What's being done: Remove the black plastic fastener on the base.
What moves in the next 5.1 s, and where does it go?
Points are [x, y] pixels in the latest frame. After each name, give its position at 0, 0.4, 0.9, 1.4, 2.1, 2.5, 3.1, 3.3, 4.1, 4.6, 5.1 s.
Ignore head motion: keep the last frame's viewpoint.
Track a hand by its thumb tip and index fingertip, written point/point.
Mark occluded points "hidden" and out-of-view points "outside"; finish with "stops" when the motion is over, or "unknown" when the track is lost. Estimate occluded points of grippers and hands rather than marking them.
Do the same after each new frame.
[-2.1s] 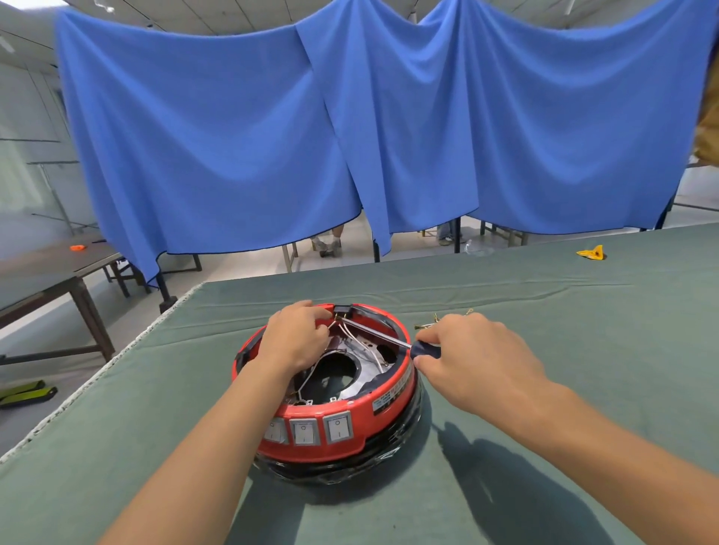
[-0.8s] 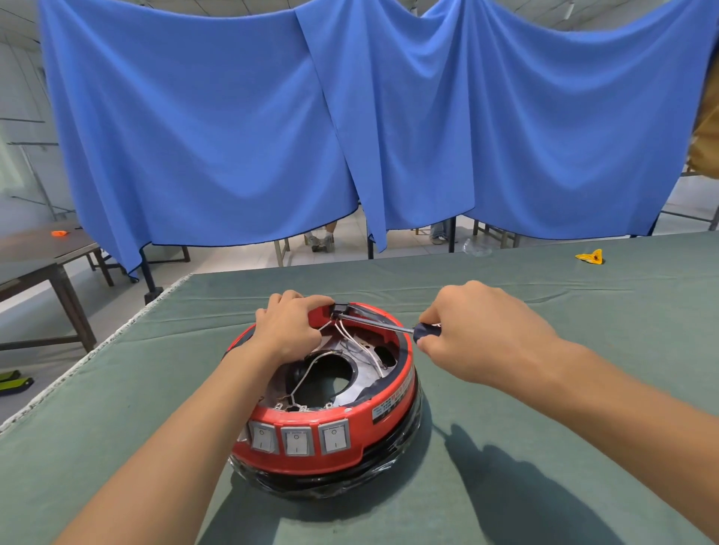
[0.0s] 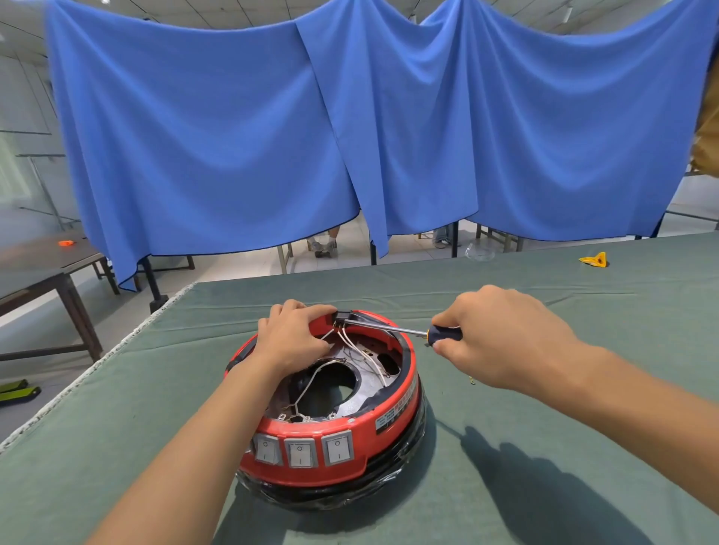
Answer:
long screwdriver with navy and orange handle: [430, 335] [428, 338] [440, 321] [442, 320] [433, 329] [441, 324] [433, 328] [415, 334] [428, 334] stops
left hand: [331, 337]/[335, 300] [329, 337]/[334, 299] [328, 339]/[335, 300] [330, 337]/[334, 300] [330, 336]/[331, 296] [330, 338]/[332, 297] [322, 340]/[318, 342] [318, 345]/[314, 336] [315, 285]/[315, 291] [325, 343]/[331, 353] [343, 362]/[336, 377]
right hand: [432, 332]/[446, 341] [433, 336]/[454, 353] [445, 320]/[441, 316] [441, 321]/[443, 325] [414, 318]/[464, 338] [429, 318]/[479, 330] [417, 321]/[468, 348] [405, 327]/[443, 368] [403, 345]/[446, 369] [411, 342]/[444, 376] [412, 341]/[438, 376]

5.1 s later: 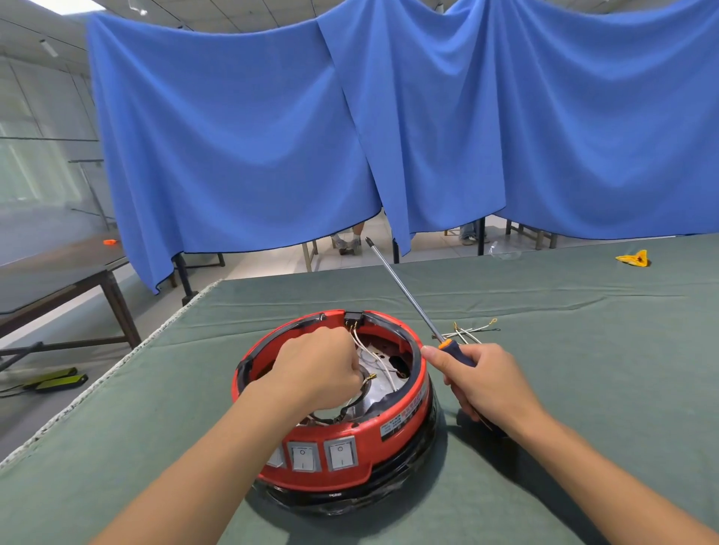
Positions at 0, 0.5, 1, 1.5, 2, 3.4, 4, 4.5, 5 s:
round red and black appliance base: [335, 410] [335, 410] [335, 410] [335, 410] [331, 411] [310, 412] stops
long screwdriver with navy and orange handle: [442, 339] [440, 339] [442, 335] [464, 297] [467, 312] [423, 346] stops
short white wire with brass terminals: [361, 389] [363, 379] [372, 334] [433, 322] [449, 364] [442, 378] stops
left hand: [352, 364]/[345, 379] [361, 380]/[351, 404] [373, 334]/[370, 346] [430, 309]/[433, 331] [345, 320]/[353, 303] [304, 325]/[318, 313] [304, 326]/[320, 316] [300, 334]/[320, 301] [296, 331]/[319, 301]
right hand: [423, 345]/[451, 382] [422, 344]/[451, 382] [420, 346]/[453, 377] [431, 326]/[441, 338] [448, 329]/[464, 354] [414, 341]/[448, 362] [413, 343]/[442, 364] [408, 347]/[441, 368] [411, 346]/[453, 372]

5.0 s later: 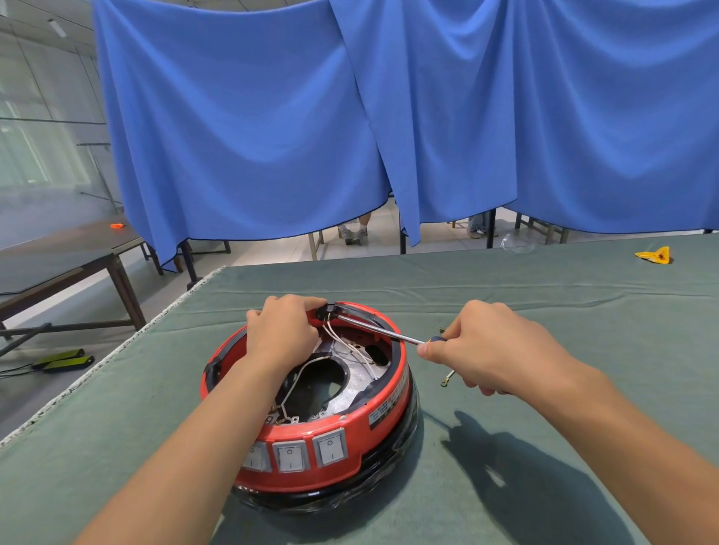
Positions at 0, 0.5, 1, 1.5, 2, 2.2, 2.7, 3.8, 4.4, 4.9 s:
long screwdriver with navy and orange handle: [431, 344] [431, 342] [435, 338] [434, 339] [437, 339] [437, 340] [445, 340] [432, 340] [442, 324] [429, 347]
right hand: [419, 340]/[463, 370] [414, 338]/[454, 358] [416, 334]/[470, 354] [418, 334]/[453, 355] [418, 335]/[463, 355] [418, 336]/[456, 351] [430, 333]/[472, 352] [427, 336]/[460, 352] [436, 323]/[474, 332] [423, 340]/[463, 362]

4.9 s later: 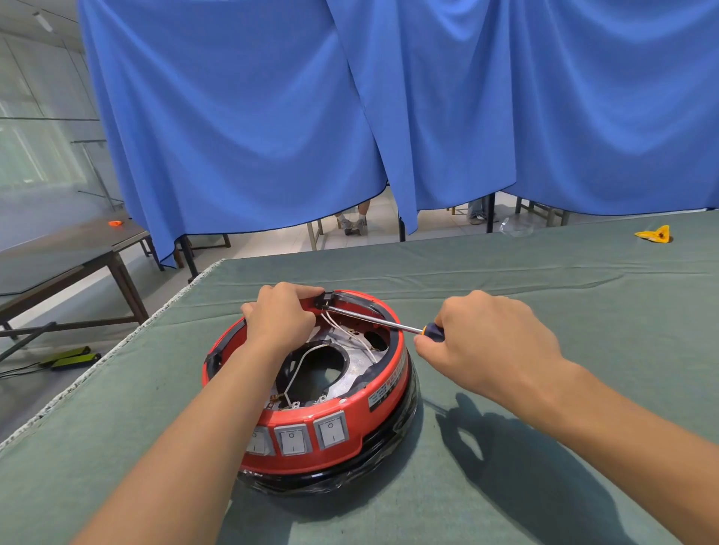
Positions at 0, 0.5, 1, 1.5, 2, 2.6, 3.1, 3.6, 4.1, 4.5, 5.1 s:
long screwdriver with navy and orange handle: [427, 331] [429, 329] [427, 330] [434, 318] [435, 321] [430, 323] [434, 318] [447, 319] [431, 325] [429, 327] [421, 335]
right hand: [420, 325]/[460, 344] [425, 321]/[460, 338] [421, 322]/[455, 340] [422, 316]/[454, 327] [429, 318]/[462, 333] [426, 317]/[461, 334] [427, 315]/[466, 329] [439, 315]/[477, 331] [426, 321]/[459, 333] [416, 321]/[449, 336] [405, 328]/[429, 339]

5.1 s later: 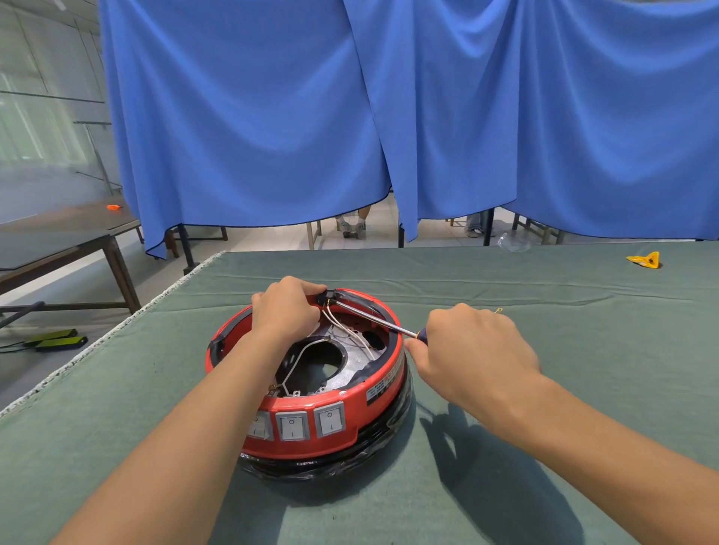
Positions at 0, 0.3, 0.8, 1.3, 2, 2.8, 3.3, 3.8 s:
round red and black appliance base: [309, 382] [309, 383] [308, 382] [347, 372] [351, 362] [354, 358] [356, 356] [356, 352]
long screwdriver with navy and orange handle: [420, 336] [426, 329] [430, 328] [428, 334] [383, 351] [375, 351] [366, 360] [352, 361]
left hand: [304, 303]/[322, 280] [303, 304]/[322, 280] [300, 303]/[321, 280] [275, 318]/[281, 311] [267, 326]/[267, 331] [277, 320]/[289, 332] [273, 321]/[280, 331] [274, 324]/[273, 332]
right hand: [406, 328]/[428, 341] [416, 326]/[432, 331] [419, 325]/[437, 331] [410, 324]/[457, 348] [362, 338]/[387, 343] [355, 340]/[395, 363] [349, 346]/[373, 357] [349, 361]/[363, 355]

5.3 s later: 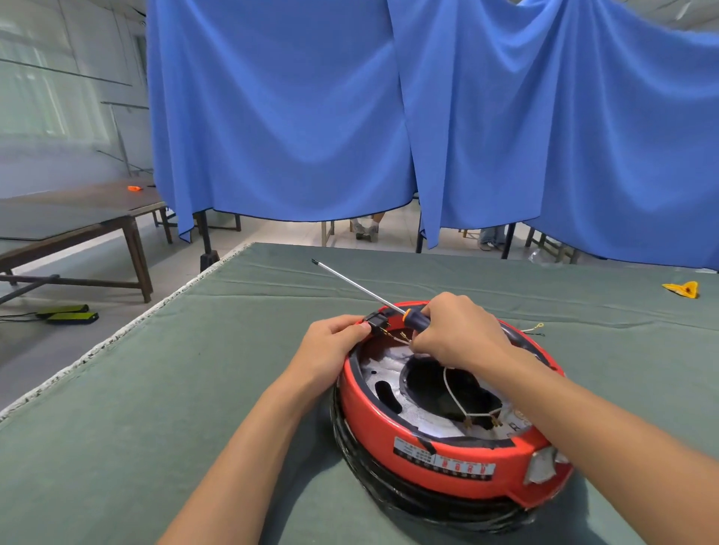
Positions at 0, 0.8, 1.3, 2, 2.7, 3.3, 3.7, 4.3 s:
round red and black appliance base: [447, 414] [453, 414] [454, 409] [448, 410] [373, 396] stops
long screwdriver with navy and orange handle: [404, 314] [478, 268] [517, 255] [526, 262] [480, 335] [488, 348] [485, 349] [480, 345]
short white wire with brass terminals: [404, 340] [459, 329] [473, 302] [522, 325] hidden hidden hidden hidden
left hand: [367, 327]/[380, 325] [380, 304]/[379, 300] [454, 320]/[458, 326] [358, 339]/[361, 326] [336, 304]/[348, 290] [343, 316]/[361, 305] [347, 322]/[361, 309] [341, 325]/[352, 307]
right hand: [422, 340]/[432, 338] [460, 300]/[464, 309] [480, 276]/[484, 286] [506, 278]/[510, 300] [457, 339]/[490, 349] [470, 341]/[516, 365] [462, 339]/[516, 365] [462, 334]/[517, 355]

